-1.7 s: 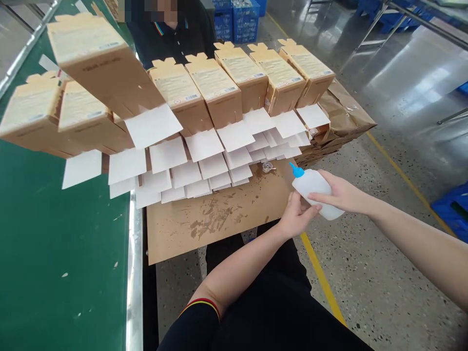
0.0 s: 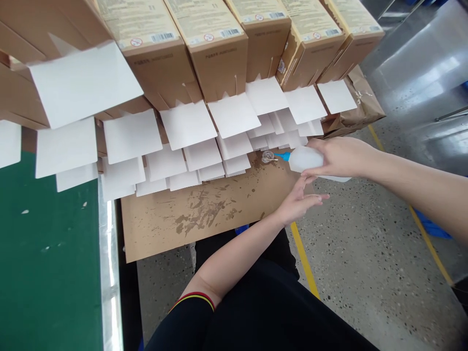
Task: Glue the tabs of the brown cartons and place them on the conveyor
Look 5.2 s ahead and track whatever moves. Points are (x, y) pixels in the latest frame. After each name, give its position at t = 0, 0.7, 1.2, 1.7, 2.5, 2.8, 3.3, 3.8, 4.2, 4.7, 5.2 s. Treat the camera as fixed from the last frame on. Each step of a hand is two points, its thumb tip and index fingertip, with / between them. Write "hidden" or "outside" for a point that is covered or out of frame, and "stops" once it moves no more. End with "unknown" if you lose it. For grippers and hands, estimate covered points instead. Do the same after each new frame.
left hand: (325, 196)/(316, 167) (328, 198)/(314, 163) (331, 198)/(317, 163) (332, 199)/(316, 161) (335, 200)/(320, 162) (335, 201)/(319, 162) (335, 201)/(320, 162) (337, 201)/(318, 161) (337, 201)/(321, 163) (337, 202)/(319, 162) (340, 203)/(319, 162)

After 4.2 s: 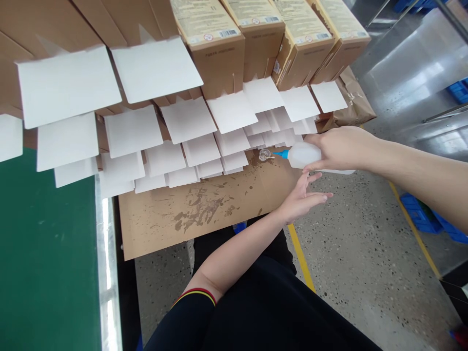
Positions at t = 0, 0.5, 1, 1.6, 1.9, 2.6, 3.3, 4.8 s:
white glue bottle with blue nozzle: (307, 156) (307, 155) (308, 155) (308, 155) (308, 155) (308, 155) (309, 155) (298, 160)
left hand: (330, 196)/(315, 160) (331, 197)/(314, 160) (333, 198)/(314, 160) (333, 197)/(313, 159) (331, 197)/(312, 160) (332, 198)/(314, 161) (334, 198)/(316, 161) (319, 195)/(300, 162)
right hand: (302, 167)/(308, 148) (302, 167)/(308, 149) (304, 167)/(310, 151) (304, 166)/(309, 150) (305, 166)/(310, 150) (303, 167)/(308, 149) (304, 166)/(308, 149) (291, 170)/(296, 152)

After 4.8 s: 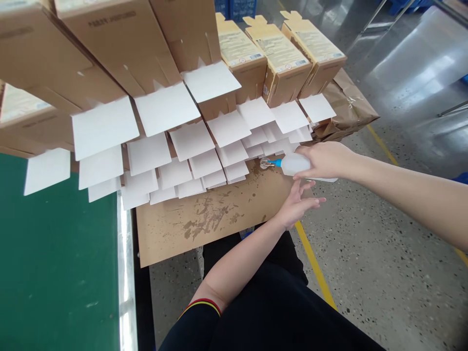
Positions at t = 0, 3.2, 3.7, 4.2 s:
brown carton with white flaps: hidden hidden (27, 104) outside
left hand: (322, 199)/(301, 167) (221, 278)/(226, 262) outside outside
right hand: (293, 176)/(297, 158) (289, 227)/(287, 220) (322, 215)/(324, 191) (330, 210)/(328, 204)

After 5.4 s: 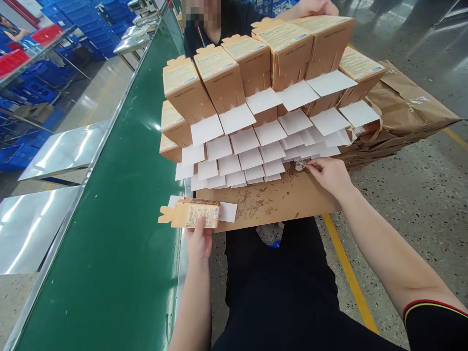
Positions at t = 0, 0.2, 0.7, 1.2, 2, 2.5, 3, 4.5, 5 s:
cotton swab: (307, 166) (309, 165) (260, 207) (249, 208) (271, 206) (277, 211) (297, 196) (309, 166) (250, 219)
brown carton with white flaps: (197, 214) (199, 215) (203, 212) (204, 212) (214, 212) (217, 209) (137, 223) (153, 156) (153, 156)
brown carton with white flaps: (175, 124) (175, 124) (175, 124) (175, 124) (175, 124) (175, 124) (175, 124) hidden (206, 215)
left hand: (203, 214)/(194, 203) (206, 214)/(196, 203) (209, 211)/(199, 202) (215, 212)/(200, 203) (235, 214)/(201, 206) (233, 215)/(204, 211) (158, 223)/(125, 231) unknown
right hand: (309, 167)/(304, 168) (313, 167)/(308, 167) (265, 208)/(265, 211) (251, 208)/(252, 212) (276, 206)/(275, 209) (282, 212)/(283, 215) (300, 200)/(307, 202) (311, 164)/(315, 173) (253, 218)/(255, 228)

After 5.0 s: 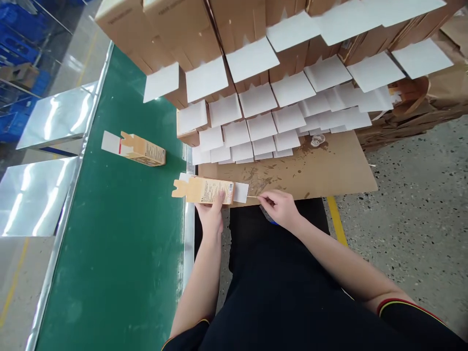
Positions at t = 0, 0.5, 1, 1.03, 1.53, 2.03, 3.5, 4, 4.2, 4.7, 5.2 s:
cotton swab: (255, 197) (267, 186) (280, 194) (281, 194) (300, 187) (328, 168) (351, 173) (346, 178) (353, 176) (362, 178) (327, 141)
brown carton with white flaps: (208, 191) (216, 190) (223, 188) (224, 188) (140, 205) (125, 192) (150, 158) (150, 147) (142, 150) (143, 129) (143, 129)
right hand: (258, 197)/(260, 206) (271, 187)/(271, 194) (288, 195)/(284, 203) (289, 196)/(285, 204) (308, 188)/(305, 195) (333, 171)/(334, 178) (354, 178)/(356, 183) (353, 182)/(355, 188) (360, 183)/(361, 186) (366, 183)/(368, 188) (331, 146)/(335, 153)

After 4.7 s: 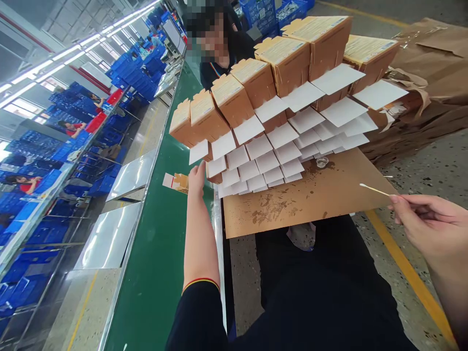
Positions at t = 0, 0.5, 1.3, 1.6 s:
cotton swab: (377, 191) (333, 161) (271, 216) (270, 218)
brown carton with white flaps: hidden (180, 193) (233, 209) (234, 209)
left hand: (203, 167)/(199, 167) (189, 190)/(185, 180) (243, 210)/(227, 203) (246, 212)/(228, 205)
right hand: (380, 196)/(390, 200) (339, 164)/(344, 171) (278, 218)/(279, 227) (273, 217)/(276, 225)

